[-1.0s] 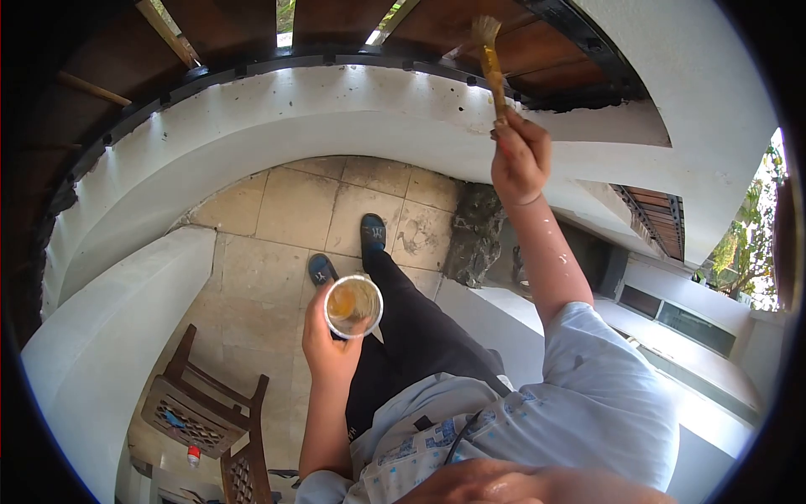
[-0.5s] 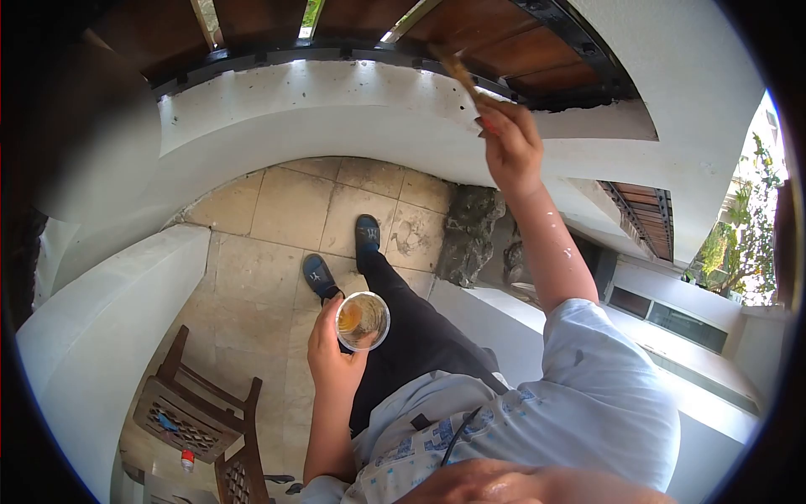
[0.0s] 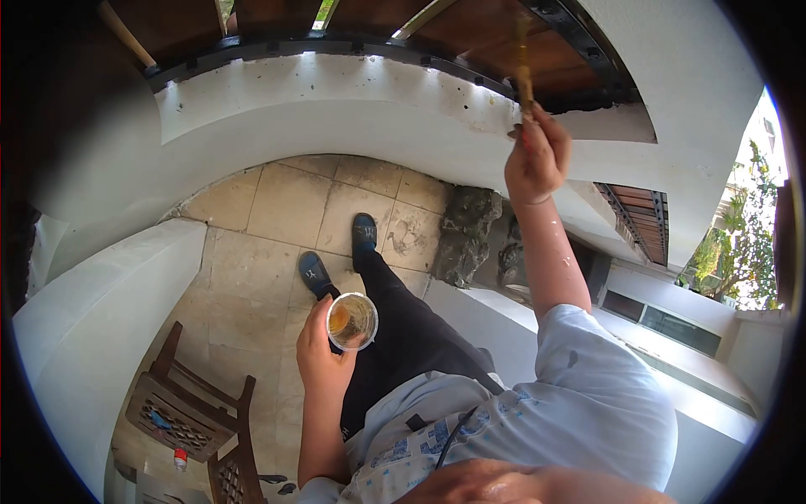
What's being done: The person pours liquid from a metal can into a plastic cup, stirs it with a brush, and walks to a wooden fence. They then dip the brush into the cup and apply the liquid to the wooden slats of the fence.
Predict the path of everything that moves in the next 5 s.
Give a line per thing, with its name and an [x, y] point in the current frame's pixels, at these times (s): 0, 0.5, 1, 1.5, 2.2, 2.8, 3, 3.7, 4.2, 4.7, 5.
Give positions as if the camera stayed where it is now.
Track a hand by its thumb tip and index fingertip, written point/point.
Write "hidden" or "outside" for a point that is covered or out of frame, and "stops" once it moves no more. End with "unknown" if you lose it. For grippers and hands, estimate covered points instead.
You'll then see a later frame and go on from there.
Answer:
clear plastic cup: [351, 321] [356, 325] [358, 328] [360, 327] [358, 327] [358, 327] [359, 330] [407, 370] [545, 353] [485, 390] [347, 479]
paintbrush with red-tipped handle: [524, 73] [463, 75] [480, 61] [452, 66] [452, 84] [487, 79] [467, 89] [503, 159] [615, 360] [571, 403] outside
left hand: [358, 334]/[330, 300] [362, 337]/[334, 303] [365, 339]/[337, 307] [364, 339]/[340, 305] [363, 339]/[339, 304] [363, 339]/[336, 304] [364, 343]/[337, 309] [418, 377]/[386, 357] [546, 361]/[546, 341] [494, 400]/[475, 370] [369, 490]/[314, 458]
right hand: [523, 123]/[521, 115] [477, 111]/[473, 98] [483, 117]/[478, 107] [474, 104]/[471, 88] [474, 120]/[465, 106] [495, 124]/[488, 114] [484, 123]/[478, 111] [516, 185]/[521, 174] [612, 371]/[626, 345] [562, 430]/[581, 399] outside

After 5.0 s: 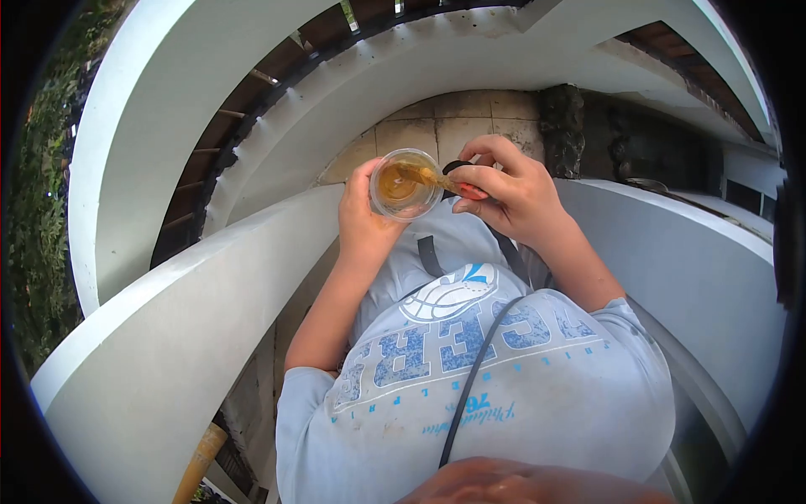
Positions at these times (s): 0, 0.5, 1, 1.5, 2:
clear plastic cup: [407, 184] [391, 209] [407, 227] [448, 188] [445, 94]
paintbrush with red-tipped handle: [438, 180] [430, 244] [448, 283] [512, 229] [511, 98]
left hand: [424, 203]/[387, 163] [409, 238]/[386, 185] [421, 257]/[404, 199] [455, 214]/[446, 156] [459, 117]/[442, 73]
right hand: [459, 209]/[463, 179] [433, 280]/[449, 248] [434, 314]/[467, 288] [502, 256]/[524, 226] [503, 114]/[517, 100]

